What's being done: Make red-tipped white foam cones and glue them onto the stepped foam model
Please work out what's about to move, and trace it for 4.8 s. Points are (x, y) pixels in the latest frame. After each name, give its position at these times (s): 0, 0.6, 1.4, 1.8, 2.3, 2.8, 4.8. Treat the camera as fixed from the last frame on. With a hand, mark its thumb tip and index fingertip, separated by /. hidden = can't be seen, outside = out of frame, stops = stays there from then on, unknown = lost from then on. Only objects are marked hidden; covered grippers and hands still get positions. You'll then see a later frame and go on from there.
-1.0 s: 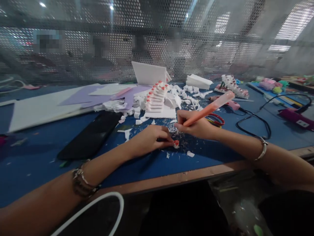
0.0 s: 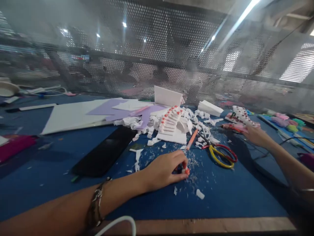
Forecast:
small red-tipped white cone: (186, 171) (179, 151) (170, 142) (168, 141) (169, 140) (169, 141) (178, 109)
pink hot glue gun: (237, 128) (199, 101) (190, 98) (186, 100) (187, 99) (187, 99) (230, 119)
left hand: (187, 177)/(185, 170) (180, 151)/(181, 150) (171, 139)/(171, 140) (168, 137)/(168, 138) (169, 138)/(169, 138) (169, 138)/(169, 138) (177, 115)/(177, 112)
right hand: (243, 128)/(243, 131) (203, 110)/(206, 101) (196, 107)/(197, 97) (197, 107)/(194, 99) (198, 106)/(196, 98) (199, 104)/(196, 98) (181, 115)/(172, 107)

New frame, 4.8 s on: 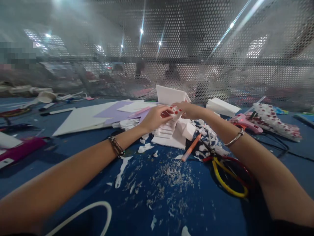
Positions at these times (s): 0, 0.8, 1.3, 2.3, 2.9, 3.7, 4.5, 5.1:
small red-tipped white cone: (175, 111) (179, 113) (178, 114) stops
left hand: (174, 117)/(174, 114) (174, 115)/(174, 111) (174, 116)/(174, 110) (177, 120)/(175, 117) (176, 120)/(175, 120) (175, 123)/(178, 118) stops
right hand: (181, 117)/(171, 107) (184, 119)/(176, 109) (183, 119)/(176, 108) (184, 120)/(177, 108) stops

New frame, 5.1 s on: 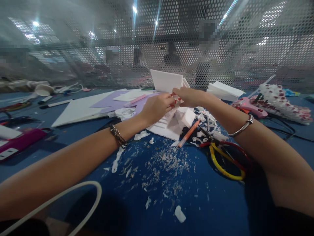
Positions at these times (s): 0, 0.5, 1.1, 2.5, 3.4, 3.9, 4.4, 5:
left hand: (174, 106)/(174, 105) (170, 107)/(174, 105) (171, 104)/(177, 104) (173, 103)/(173, 105) (148, 113)/(155, 105) (151, 131)/(150, 133) (160, 144)/(152, 144) (139, 117)/(137, 124)
right hand: (180, 106)/(174, 96) (180, 106)/(175, 96) (181, 106)/(174, 96) (180, 106)/(175, 97) (180, 107)/(171, 95) (191, 90)/(186, 85) (248, 90)/(248, 109) outside/(305, 93)

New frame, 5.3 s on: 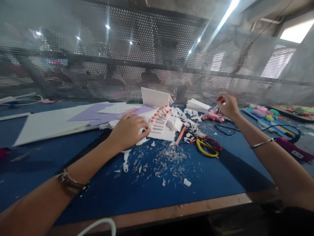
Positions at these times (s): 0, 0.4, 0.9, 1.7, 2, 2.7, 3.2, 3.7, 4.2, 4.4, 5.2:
white paper strip: (175, 123) (175, 124) (179, 131) (172, 137) (172, 139) (184, 130) (182, 152) (178, 156) (180, 149) stops
left hand: (151, 129)/(148, 131) (154, 136)/(151, 139) (171, 148)/(168, 122) (166, 136)/(159, 148) (168, 140)/(164, 149) (168, 140)/(167, 145) (169, 158)/(172, 154) (167, 161)/(171, 155) (171, 177)/(167, 179) (171, 173)/(168, 178) (170, 174)/(168, 170)
right hand: (218, 104)/(215, 103) (179, 125)/(175, 125) (175, 130)/(178, 131) (171, 148)/(168, 131) (175, 144)/(169, 137) (196, 117)/(199, 112) (201, 137)/(197, 128) (176, 168)/(176, 169) (175, 173)/(177, 176) (176, 174)/(179, 176) (175, 177)/(173, 172)

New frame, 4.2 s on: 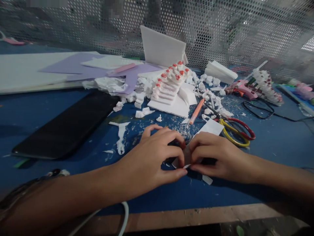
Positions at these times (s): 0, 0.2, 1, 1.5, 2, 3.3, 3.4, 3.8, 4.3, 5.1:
white paper strip: (202, 133) (203, 131) (203, 134) (204, 131) (206, 130) (185, 89) (193, 64) (178, 127) (175, 130) (173, 127)
left hand: (184, 169)/(179, 170) (185, 164)/(180, 168) (184, 166)/(180, 158) (184, 165)/(177, 165) (181, 159)/(178, 163) (208, 46)/(204, 48) (229, 2)/(218, 5) (185, 154)/(176, 164) (182, 162)/(177, 167) (177, 157)/(176, 155)
right hand: (192, 167)/(194, 169) (193, 167)/(196, 170) (191, 170)/(188, 161) (193, 164)/(196, 166) (192, 161)/(196, 162) (202, 56)/(203, 62) (223, 13)/(220, 26) (192, 158)/(198, 161) (191, 163)/(190, 165) (187, 159)/(189, 160)

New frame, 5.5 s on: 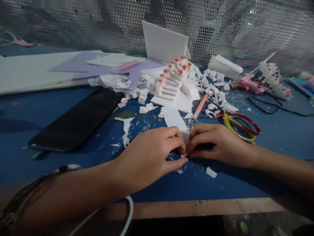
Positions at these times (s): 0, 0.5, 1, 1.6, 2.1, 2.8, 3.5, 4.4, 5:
white paper strip: (176, 122) (176, 122) (176, 124) (176, 122) (176, 120) (191, 141) (226, 117) (222, 125) (222, 127)
left hand: (184, 157)/(182, 155) (184, 152)/(180, 156) (180, 150)/(180, 156) (189, 159)/(182, 152) (188, 148)/(184, 149) (199, 141)/(191, 139) (229, 100)/(220, 100) (216, 107)/(211, 111) (215, 110)/(210, 114)
right hand: (192, 155)/(190, 157) (191, 153)/(188, 154) (189, 150)/(189, 152) (192, 152)/(189, 153) (195, 148)/(191, 149) (201, 140)/(199, 142) (234, 102)/(228, 100) (224, 115)/(213, 110) (222, 117)/(212, 110)

